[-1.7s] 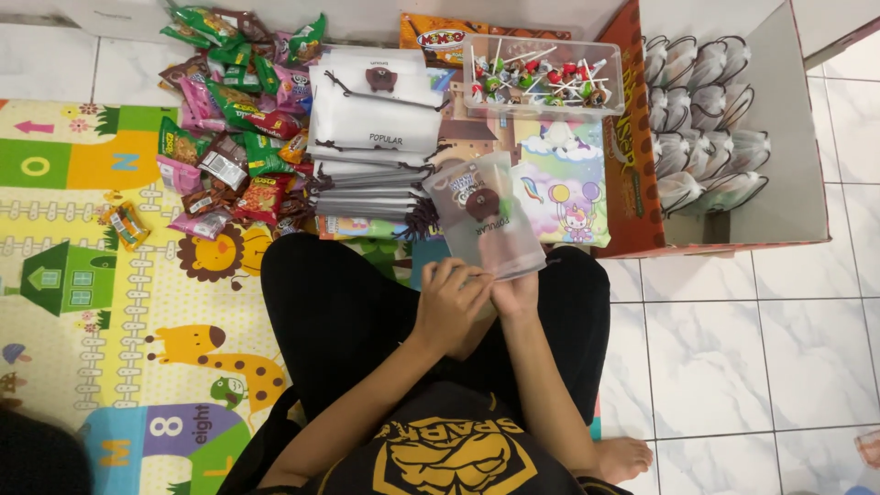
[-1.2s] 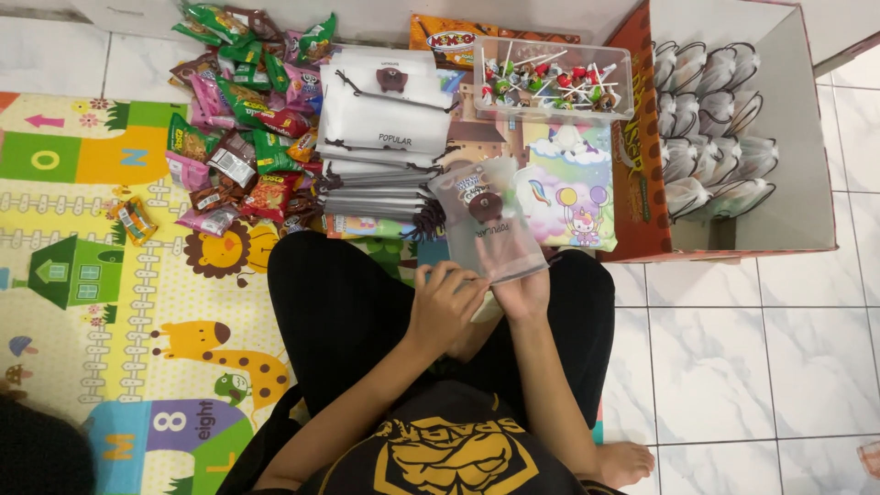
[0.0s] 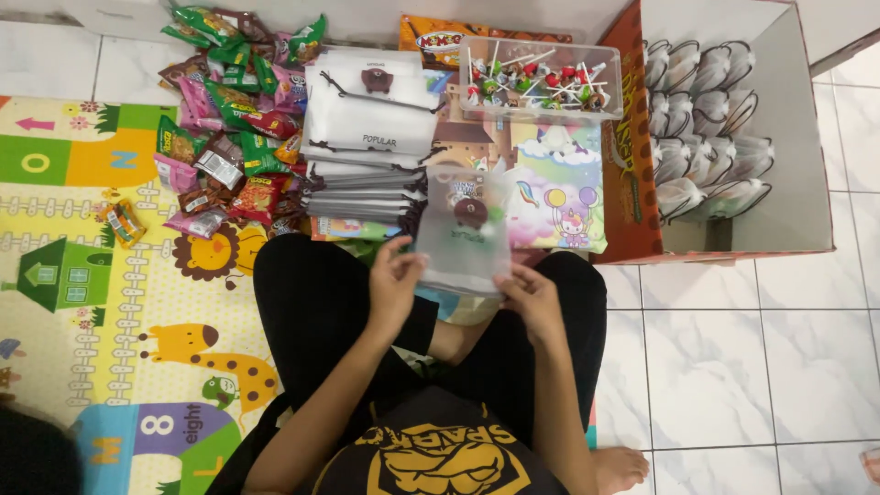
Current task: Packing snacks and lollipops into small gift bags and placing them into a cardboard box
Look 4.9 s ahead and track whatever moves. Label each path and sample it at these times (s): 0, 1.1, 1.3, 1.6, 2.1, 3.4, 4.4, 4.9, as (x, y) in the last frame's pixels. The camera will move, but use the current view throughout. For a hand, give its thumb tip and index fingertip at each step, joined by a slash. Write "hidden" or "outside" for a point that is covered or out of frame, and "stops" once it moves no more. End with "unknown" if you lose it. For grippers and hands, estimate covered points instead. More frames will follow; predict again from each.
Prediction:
frosted drawstring gift bag with bear print: (465, 231) (451, 228) (461, 233) (481, 204) (488, 200) (505, 202) (494, 199) (484, 206)
left hand: (426, 264)/(411, 238) (444, 288)/(452, 295) (471, 305)/(471, 304) (455, 298)/(435, 265) (419, 294)/(409, 268) (242, 227)/(243, 220) (296, 200)/(293, 200) (262, 244)/(214, 250)
right hand: (496, 280)/(503, 265) (518, 207)/(513, 209) (526, 203)/(521, 202) (553, 194)/(552, 194) (531, 197)/(565, 182) (576, 202)/(578, 199) (567, 205)/(573, 196) (545, 203)/(546, 195)

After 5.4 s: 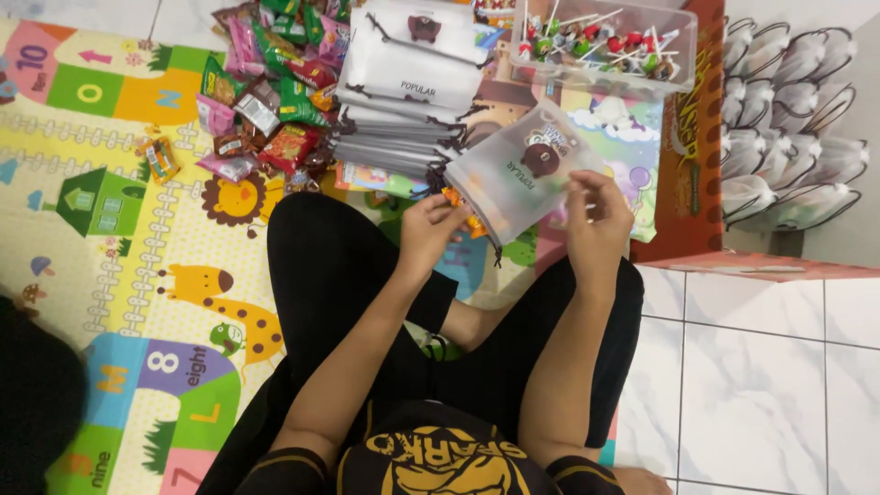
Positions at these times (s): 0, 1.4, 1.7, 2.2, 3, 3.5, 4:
frosted drawstring gift bag with bear print: (524, 172) (514, 175) (514, 175) (515, 177) (518, 173) (495, 192) (469, 323)
orange snack packet: (465, 214) hidden hidden hidden hidden hidden (469, 302)
left hand: (470, 209)/(453, 198) (485, 184)/(483, 175) (487, 183)/(484, 175) (490, 189)/(485, 184) (493, 201)/(485, 198) (453, 199)/(456, 185) (433, 314)/(458, 271)
right hand: (576, 186)/(573, 175) (477, 218)/(472, 211) (475, 219)/(472, 213) (476, 218)/(472, 210) (482, 214)/(477, 203) (504, 220)/(505, 208) (504, 280)/(506, 268)

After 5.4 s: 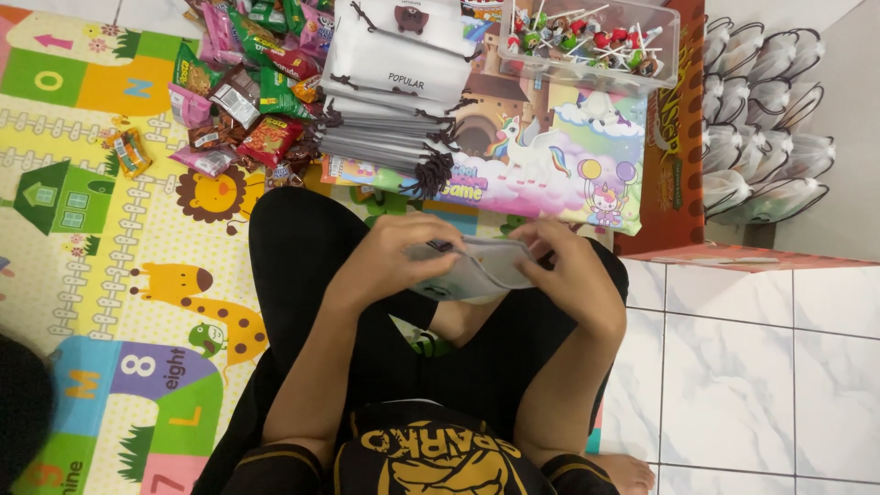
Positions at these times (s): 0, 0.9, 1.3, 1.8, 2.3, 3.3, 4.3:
frosted drawstring gift bag with bear print: (470, 269) (450, 240) (432, 226) (450, 200) (441, 249) (521, 147) (506, 139)
left hand: (458, 256)/(466, 248) (422, 226)/(417, 218) (401, 215)/(393, 204) (334, 174)/(335, 170) (298, 179)/(305, 160) (341, 76)/(358, 68) (482, 193)/(464, 168)
right hand: (516, 264)/(512, 234) (518, 232)/(514, 222) (505, 212)/(507, 202) (612, 202)/(601, 200) (660, 222)/(660, 208) (801, 185)/(793, 188) (586, 178)/(593, 159)

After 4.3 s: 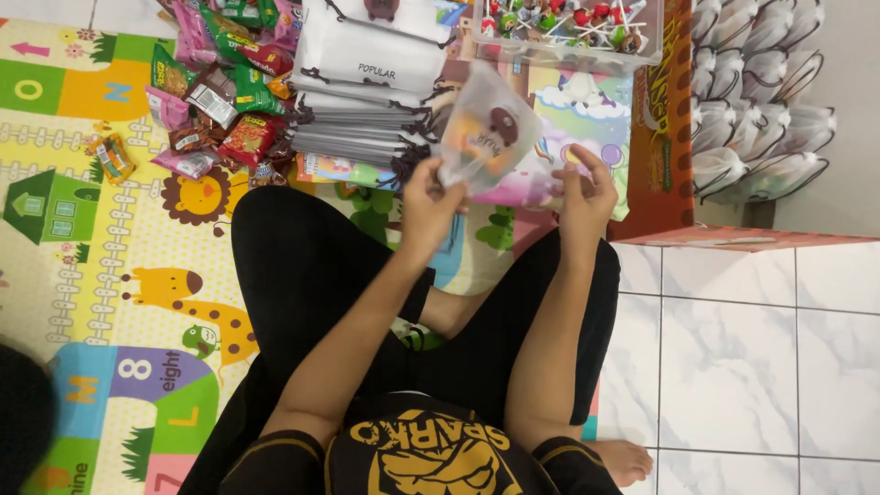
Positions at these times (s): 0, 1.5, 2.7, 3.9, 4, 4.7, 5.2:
frosted drawstring gift bag with bear print: (487, 131) (449, 275) (478, 87) (478, 150) (477, 148) stops
left hand: (465, 187)/(445, 162) (459, 251)/(469, 225) (423, 137)/(421, 116) (420, 193)/(425, 184) (425, 194)/(429, 187) (423, 194)/(428, 188) (431, 198)/(434, 193)
right hand: (570, 167)/(577, 148) (545, 199)/(539, 168) (537, 171)/(534, 161) (521, 203)/(529, 204) (521, 201)/(532, 204) (520, 195)/(527, 200) (525, 194)/(537, 184)

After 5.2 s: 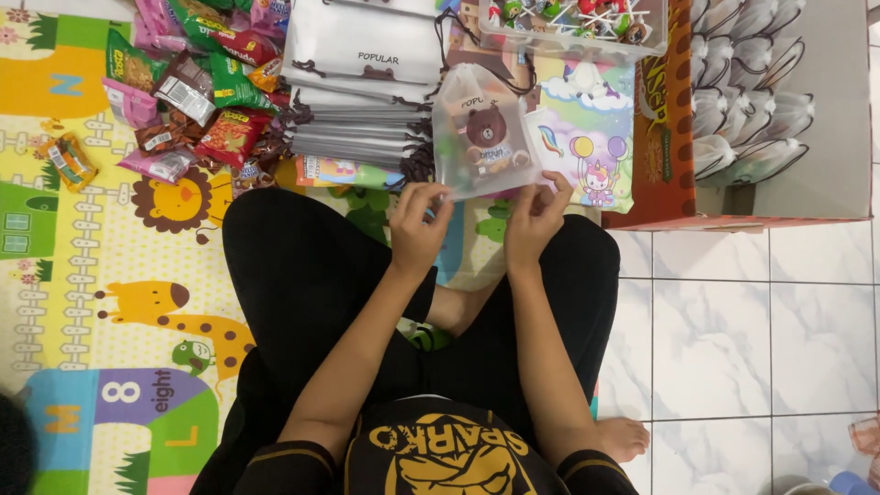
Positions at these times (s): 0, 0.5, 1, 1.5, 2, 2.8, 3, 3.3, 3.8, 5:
frosted drawstring gift bag with bear print: (484, 135) (475, 128) (476, 126) (475, 126) (477, 126) (475, 141) (476, 141) (475, 142) (477, 148) (491, 218)
left hand: (441, 195)/(445, 191) (441, 191)/(447, 184) (444, 188)/(444, 185) (436, 186)/(441, 187) (428, 186)/(431, 175) (422, 184)/(411, 169) (421, 188)/(417, 178) (418, 189)/(415, 184) (433, 193)/(437, 196) (464, 233)/(462, 210)
right hand: (532, 186)/(546, 177) (516, 175)/(532, 160) (521, 168)/(551, 152) (534, 162)/(561, 150) (523, 189)/(528, 176) (528, 198)/(540, 190) (528, 197)/(535, 192) (521, 200)/(520, 199) (542, 93)/(545, 81) (539, 180)/(558, 153)

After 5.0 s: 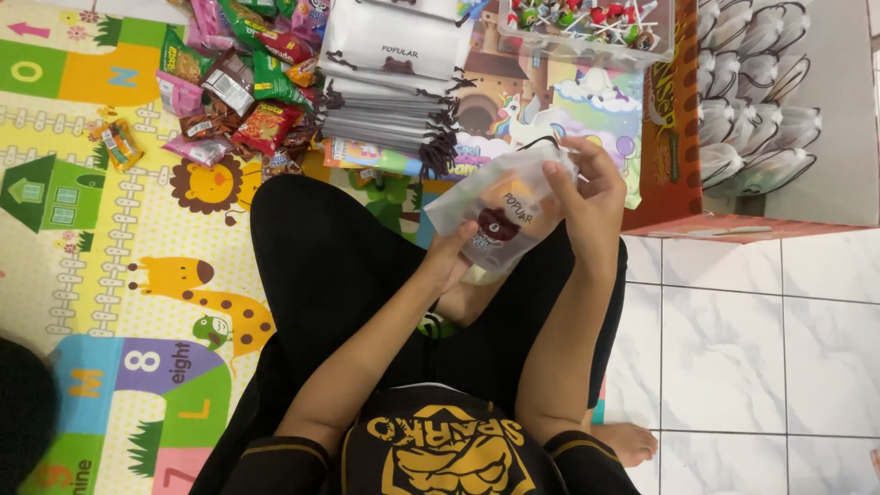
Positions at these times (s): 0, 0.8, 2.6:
frosted drawstring gift bag with bear print: (503, 210) hidden (726, 219)
left hand: (477, 219)/(476, 199) (483, 256)/(483, 252) (469, 236)/(471, 239)

